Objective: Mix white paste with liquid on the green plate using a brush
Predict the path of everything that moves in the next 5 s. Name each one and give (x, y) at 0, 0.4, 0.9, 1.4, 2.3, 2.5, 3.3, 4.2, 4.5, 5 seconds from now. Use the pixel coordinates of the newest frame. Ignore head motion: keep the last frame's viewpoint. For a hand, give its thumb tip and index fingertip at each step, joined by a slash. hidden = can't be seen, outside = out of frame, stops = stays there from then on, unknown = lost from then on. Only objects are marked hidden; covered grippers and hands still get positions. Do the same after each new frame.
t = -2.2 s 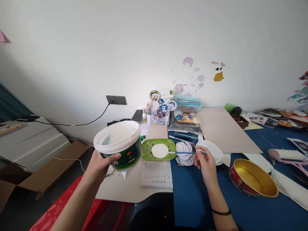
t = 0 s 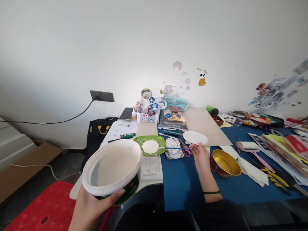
green and white paste tub: (114, 172) (117, 171) (127, 166) (123, 167) (134, 166) (132, 167) (129, 181) (136, 174) (139, 166) (157, 162)
white round lid: (195, 138) (187, 130) (179, 123) (182, 131) (157, 131) (151, 135) (129, 160) (133, 162) (141, 151) (158, 151)
left hand: (123, 181)/(105, 157) (125, 181)/(107, 157) (134, 174)/(116, 150) (131, 174)/(113, 152) (140, 177)/(122, 148) (138, 179)/(120, 149) (139, 189)/(119, 152) (148, 184)/(126, 149) (148, 183)/(125, 145) (164, 186)/(140, 141)
right hand: (198, 141)/(195, 144) (192, 135)/(187, 137) (184, 131)/(181, 128) (185, 137)/(182, 135) (169, 149)/(165, 150) (163, 154)/(159, 155) (144, 184)/(148, 179) (148, 195)/(152, 187) (171, 139)/(167, 141) (177, 151)/(170, 149)

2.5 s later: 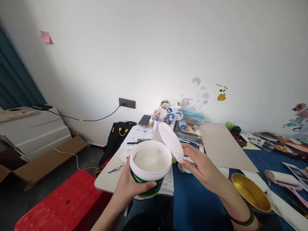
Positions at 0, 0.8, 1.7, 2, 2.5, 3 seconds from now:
green and white paste tub: (151, 167) (148, 179) (154, 174) (158, 167) (173, 167) (197, 166)
white round lid: (171, 141) (153, 159) (156, 161) (161, 154) (175, 157) (199, 153)
left hand: (155, 180)/(141, 150) (156, 189)/(141, 152) (164, 187)/(147, 150) (165, 185)/(147, 146) (180, 192)/(160, 145) (184, 144)/(180, 149)
right hand: (181, 161)/(177, 161) (164, 183)/(166, 180) (167, 193)/(169, 188) (189, 148)/(184, 150) (193, 161)/(186, 159) (222, 161)/(212, 158)

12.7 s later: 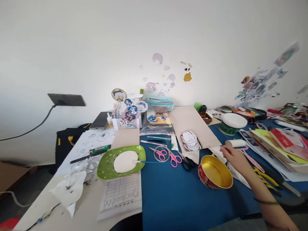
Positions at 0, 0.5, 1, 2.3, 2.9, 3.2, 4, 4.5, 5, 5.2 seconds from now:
blue paintbrush: (149, 162) (149, 162) (149, 162) (101, 158) (99, 161) stops
gold and red round tin: (215, 173) (215, 173) hidden (155, 156) (144, 151) (141, 151) (136, 152) stops
right hand: (219, 148)/(219, 153) (215, 188)/(221, 168) unknown

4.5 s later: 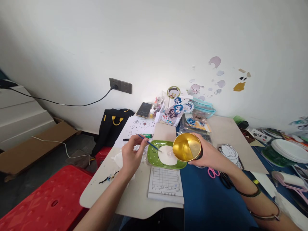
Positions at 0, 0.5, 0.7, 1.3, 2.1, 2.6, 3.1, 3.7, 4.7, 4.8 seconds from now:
blue paintbrush: (151, 144) (151, 145) (151, 144) (151, 144) (152, 145) (151, 144) (151, 144) (154, 145) (178, 140) (178, 139)
gold and red round tin: (187, 148) (187, 147) (187, 147) (187, 147) (190, 140) (175, 128) (166, 128) stops
left hand: (146, 140)/(144, 140) (146, 139)/(144, 140) (146, 139)/(144, 140) (147, 140)/(144, 139) (147, 140)/(144, 140) (145, 139)/(144, 139) (145, 138)/(143, 138) (148, 141)/(149, 143) (149, 144)/(153, 143) (150, 145)/(154, 143)
right hand: (190, 163)/(188, 134) (189, 162)/(188, 134) (189, 162)/(188, 134) (189, 162)/(188, 134) (188, 151)/(194, 131) (173, 134)/(179, 120) (165, 133)/(170, 119) (173, 138)/(173, 127) (176, 133)/(176, 141) (177, 131)/(176, 140)

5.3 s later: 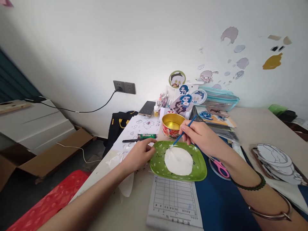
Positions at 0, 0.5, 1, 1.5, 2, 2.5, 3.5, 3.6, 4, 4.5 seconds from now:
blue paintbrush: (183, 133) (183, 138) (183, 143) (185, 140) (183, 141) (188, 153) (194, 156) (197, 155) (195, 159) (200, 153)
right hand: (179, 128)/(181, 140) (181, 135)/(180, 145) (181, 136)/(181, 148) (181, 137)/(181, 148) (181, 135)/(181, 147) (194, 144)/(190, 155) (198, 150)/(193, 161) stops

